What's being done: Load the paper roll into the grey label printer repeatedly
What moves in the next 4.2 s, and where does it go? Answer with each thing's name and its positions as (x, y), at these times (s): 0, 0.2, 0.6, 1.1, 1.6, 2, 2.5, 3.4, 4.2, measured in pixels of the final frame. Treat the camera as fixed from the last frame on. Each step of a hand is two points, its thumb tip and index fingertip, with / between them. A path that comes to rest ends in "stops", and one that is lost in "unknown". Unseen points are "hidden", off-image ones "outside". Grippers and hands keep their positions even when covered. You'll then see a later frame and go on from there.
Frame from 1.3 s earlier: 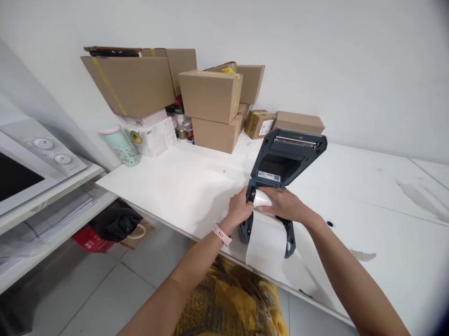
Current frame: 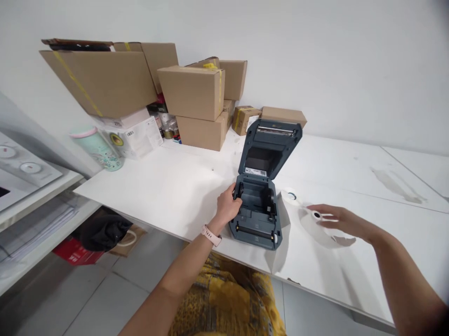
small white paper roll: (314, 218) (313, 216) (255, 200) (256, 201) (256, 201) (257, 207) (247, 202) (249, 206) (250, 206)
right hand: (315, 214)/(311, 209) (318, 215)/(307, 213) (259, 201)/(253, 193) (248, 201)/(250, 200) (247, 202)/(251, 201) (247, 203)/(249, 201) (251, 223)/(246, 210) (252, 242)/(245, 224) (252, 244)/(245, 226)

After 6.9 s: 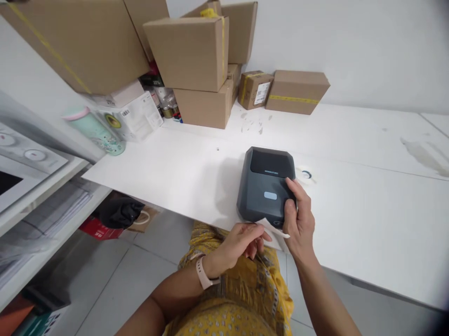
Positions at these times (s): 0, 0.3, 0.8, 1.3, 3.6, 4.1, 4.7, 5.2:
grey label printer: (267, 187) (267, 187) (267, 187) (266, 185) (270, 163) (269, 164) (268, 164) (269, 160)
large white paper roll: (304, 177) (304, 177) (304, 177) (304, 177) (304, 177) (306, 179) (296, 171) (259, 174)
left hand: (265, 225)/(271, 244) (260, 219)/(271, 246) (268, 227)/(264, 250) (230, 204)/(235, 196) (246, 181)/(241, 155) stops
right hand: (290, 202)/(288, 181) (290, 203)/(284, 185) (283, 207)/(275, 196) (273, 205)/(268, 197) (320, 203)/(329, 198) (306, 187)/(311, 167) (290, 179)/(285, 155) (253, 187)/(251, 170)

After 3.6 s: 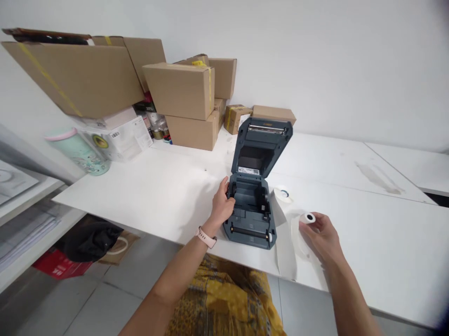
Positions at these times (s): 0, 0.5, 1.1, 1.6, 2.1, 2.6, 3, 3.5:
large white paper roll: (283, 198) (283, 199) (269, 194) (241, 196) (241, 197) (243, 199) (245, 207) (248, 218)
right hand: (299, 221)/(306, 216) (285, 207)/(287, 188) (268, 200)/(263, 178) (238, 207)/(236, 191) (243, 219)/(234, 204) (235, 243)/(234, 220) (234, 245)/(232, 225) (236, 248)/(236, 228)

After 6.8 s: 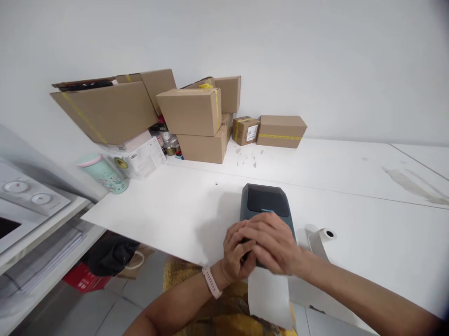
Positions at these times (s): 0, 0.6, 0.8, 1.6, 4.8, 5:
grey label printer: (267, 217) (267, 231) (266, 230) (268, 223) (265, 201) (265, 202)
left hand: (255, 256)/(259, 240) (267, 273)/(262, 291) unknown
right hand: (255, 248)/(239, 235) (277, 206)/(273, 198) (275, 223)/(270, 208) (270, 226)/(289, 207) (293, 166)/(289, 153) (279, 186)/(287, 168)

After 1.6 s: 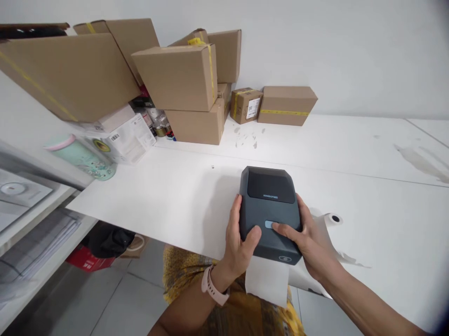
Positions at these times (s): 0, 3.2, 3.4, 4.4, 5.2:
grey label printer: (270, 213) (268, 188) stops
large white paper roll: hidden (264, 202) (264, 202) (319, 188) (304, 193)
left hand: (256, 225)/(239, 197) (236, 230)/(236, 213) (237, 230)/(237, 214) (236, 230)/(237, 214) (241, 215)/(235, 200)
right hand: (274, 217)/(294, 194) (306, 145)/(300, 129) (286, 171)/(296, 149) (312, 205)/(299, 160) (322, 196)/(321, 174)

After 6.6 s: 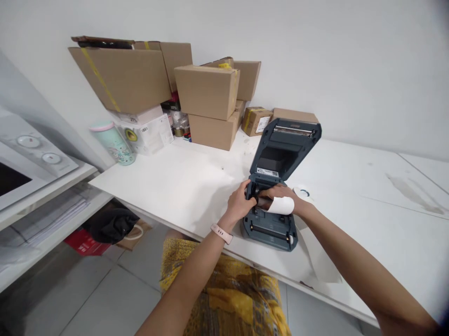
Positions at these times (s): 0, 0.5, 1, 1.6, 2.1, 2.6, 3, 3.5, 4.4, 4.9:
grey label printer: (272, 185) (271, 184) (271, 184) (272, 184) (272, 184) (272, 184) (272, 188) (272, 207) (269, 196) (272, 204)
small white paper roll: (274, 203) (266, 204) (265, 202) (264, 203) (266, 204) (266, 205) (266, 205) hidden hidden hidden
left hand: (254, 200)/(251, 180) (253, 200)/(250, 180) (253, 199)/(250, 181) (254, 198)/(250, 180) (257, 197)/(251, 180) (268, 239)/(244, 205) (266, 240)/(243, 207) (258, 237)/(233, 204) (263, 214)/(239, 188) (262, 214)/(243, 193)
right hand: (260, 203)/(260, 202) (262, 205)/(255, 201) (264, 227)/(260, 213) (263, 236)/(257, 220) (263, 237)/(257, 220) (356, 183)/(343, 169) (323, 123)/(301, 126) (297, 250)/(282, 224) (281, 204)/(273, 186) (292, 224)/(300, 212)

